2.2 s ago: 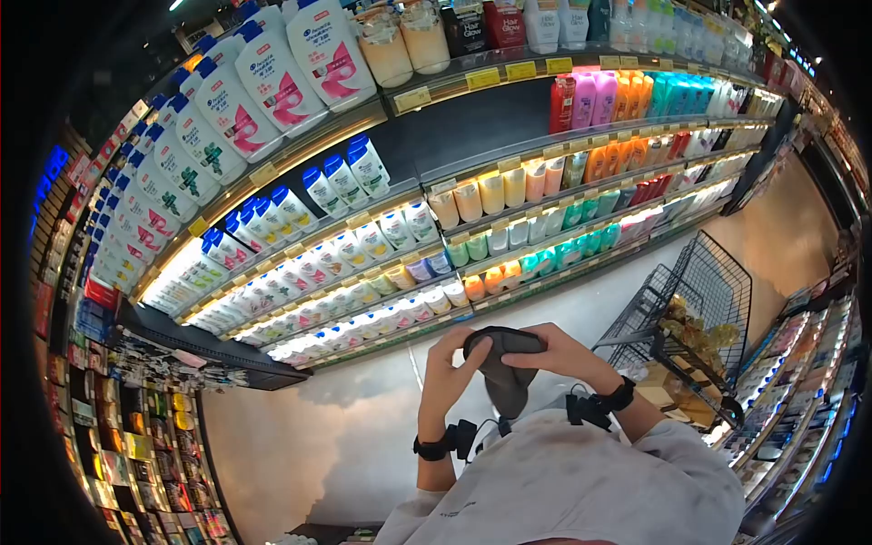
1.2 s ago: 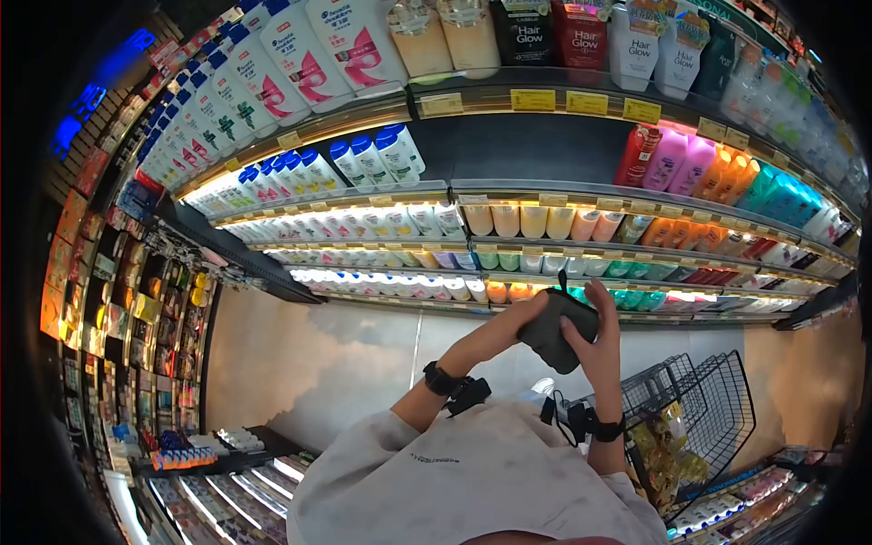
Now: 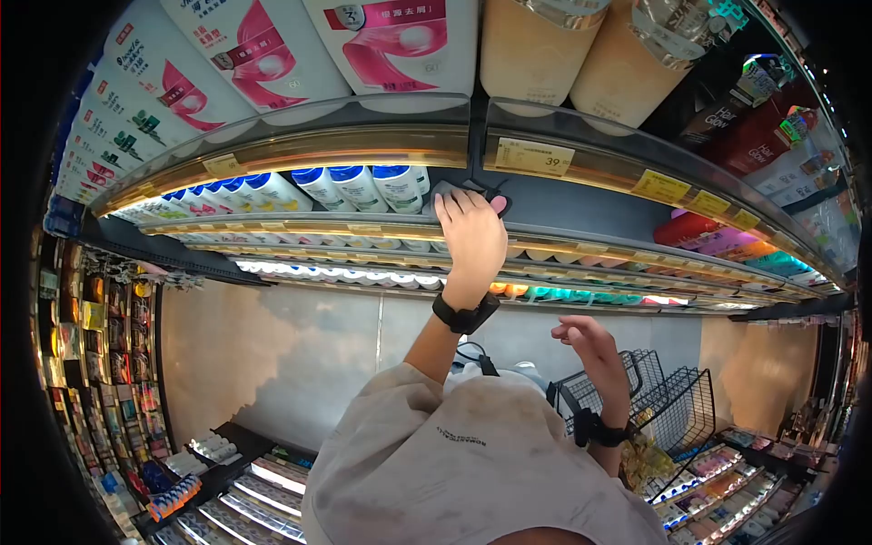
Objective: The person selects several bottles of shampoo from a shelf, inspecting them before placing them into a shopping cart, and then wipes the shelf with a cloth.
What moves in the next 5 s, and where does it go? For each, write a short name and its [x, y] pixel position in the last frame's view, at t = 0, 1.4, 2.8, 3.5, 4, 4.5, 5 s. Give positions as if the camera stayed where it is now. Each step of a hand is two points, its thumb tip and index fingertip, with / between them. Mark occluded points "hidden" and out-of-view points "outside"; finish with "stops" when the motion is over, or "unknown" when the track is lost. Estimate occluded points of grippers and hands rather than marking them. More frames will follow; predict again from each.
dark gray cleaning cloth: [469, 200] [481, 203] [547, 192] [551, 171] [502, 174] [541, 181] [602, 218]
left hand: [488, 214]/[468, 191] [504, 215]/[487, 211] [557, 214]/[550, 192] [565, 182]/[551, 163] [528, 177]/[498, 162] [567, 192]/[542, 170] [607, 231]/[597, 215]
right hand: [573, 333]/[563, 321] [595, 327]/[585, 318] [642, 355]/[636, 342] [664, 374]/[655, 363] [645, 357]/[635, 349] [644, 359]/[633, 350] [658, 370]/[650, 360]

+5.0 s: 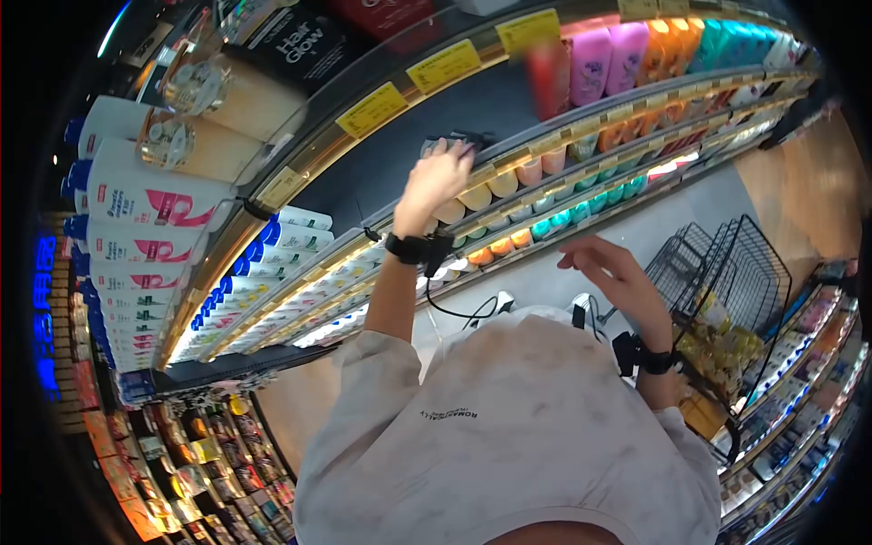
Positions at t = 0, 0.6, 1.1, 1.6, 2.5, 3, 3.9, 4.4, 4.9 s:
dark gray cleaning cloth: [454, 146] [493, 122] [485, 133] [446, 142] hidden hidden hidden [444, 136] [403, 107]
left hand: [465, 153]/[458, 144] [504, 123]/[485, 115] [490, 154]/[433, 135] [427, 212]/[377, 198] [396, 229]/[373, 210] [401, 227]/[374, 206] [402, 225]/[376, 205] [396, 230]/[376, 211] [394, 228]/[376, 208]
right hand: [580, 260]/[567, 252] [659, 270]/[646, 261] [636, 255]/[627, 241] [430, 155]/[444, 127] [326, 138]/[325, 125] [332, 161]/[327, 153] [361, 84]/[369, 71] [414, 163]/[425, 139] [386, 134]/[393, 111]

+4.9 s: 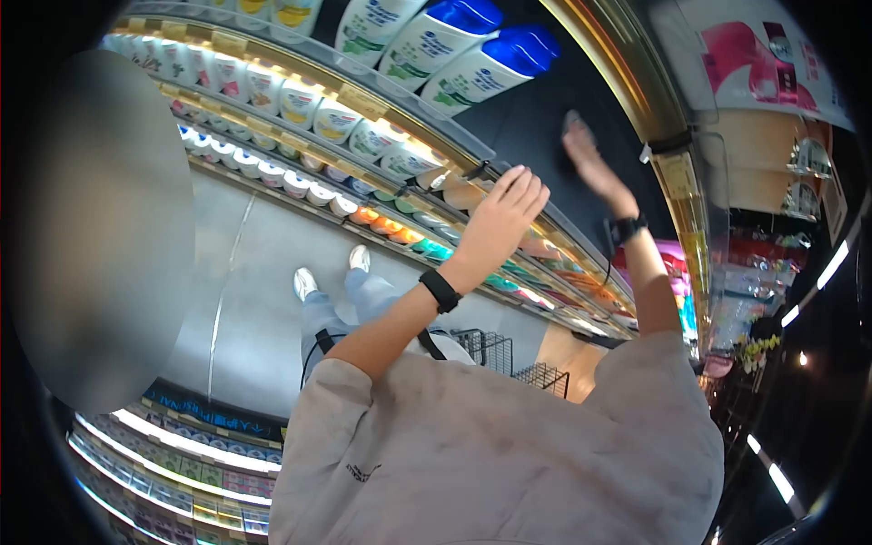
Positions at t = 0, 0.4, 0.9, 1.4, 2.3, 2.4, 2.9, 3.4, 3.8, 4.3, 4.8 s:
dark gray cleaning cloth: [575, 129] [572, 101] [568, 188] [532, 140] [601, 169] [589, 174] [600, 157] [612, 165] [603, 201] [608, 199] [618, 142]
right hand: [570, 138]/[573, 124] [569, 103]/[571, 90] [580, 203]/[565, 184] [544, 148]/[531, 129] [594, 163]/[601, 164] [578, 179]/[595, 171] [588, 155]/[599, 150] [603, 157]/[614, 157] [598, 182]/[607, 187] [602, 181]/[614, 186] [602, 123]/[617, 131]

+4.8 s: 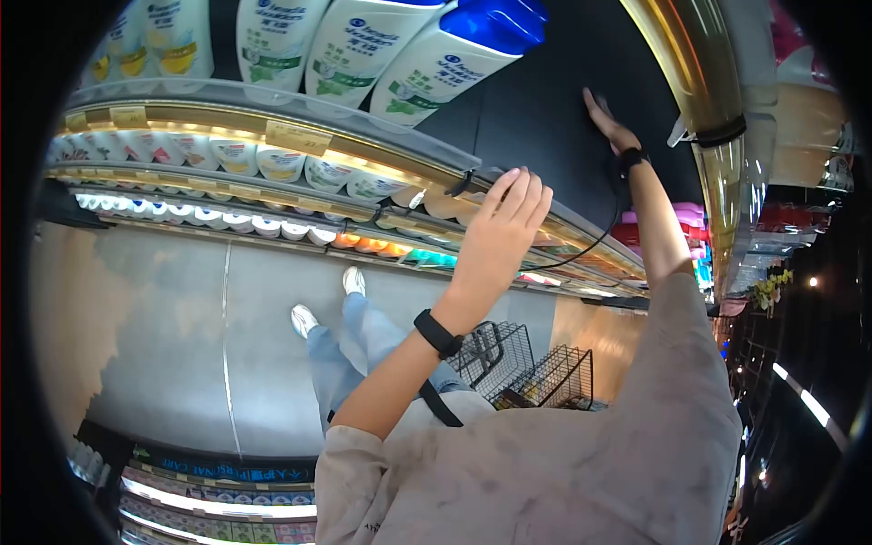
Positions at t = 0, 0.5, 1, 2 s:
dark gray cleaning cloth: [602, 106] [582, 92] [611, 112] hidden
right hand: [584, 91]/[600, 95] [571, 86]/[580, 80] [604, 90]/[614, 91] [625, 140]/[632, 146]

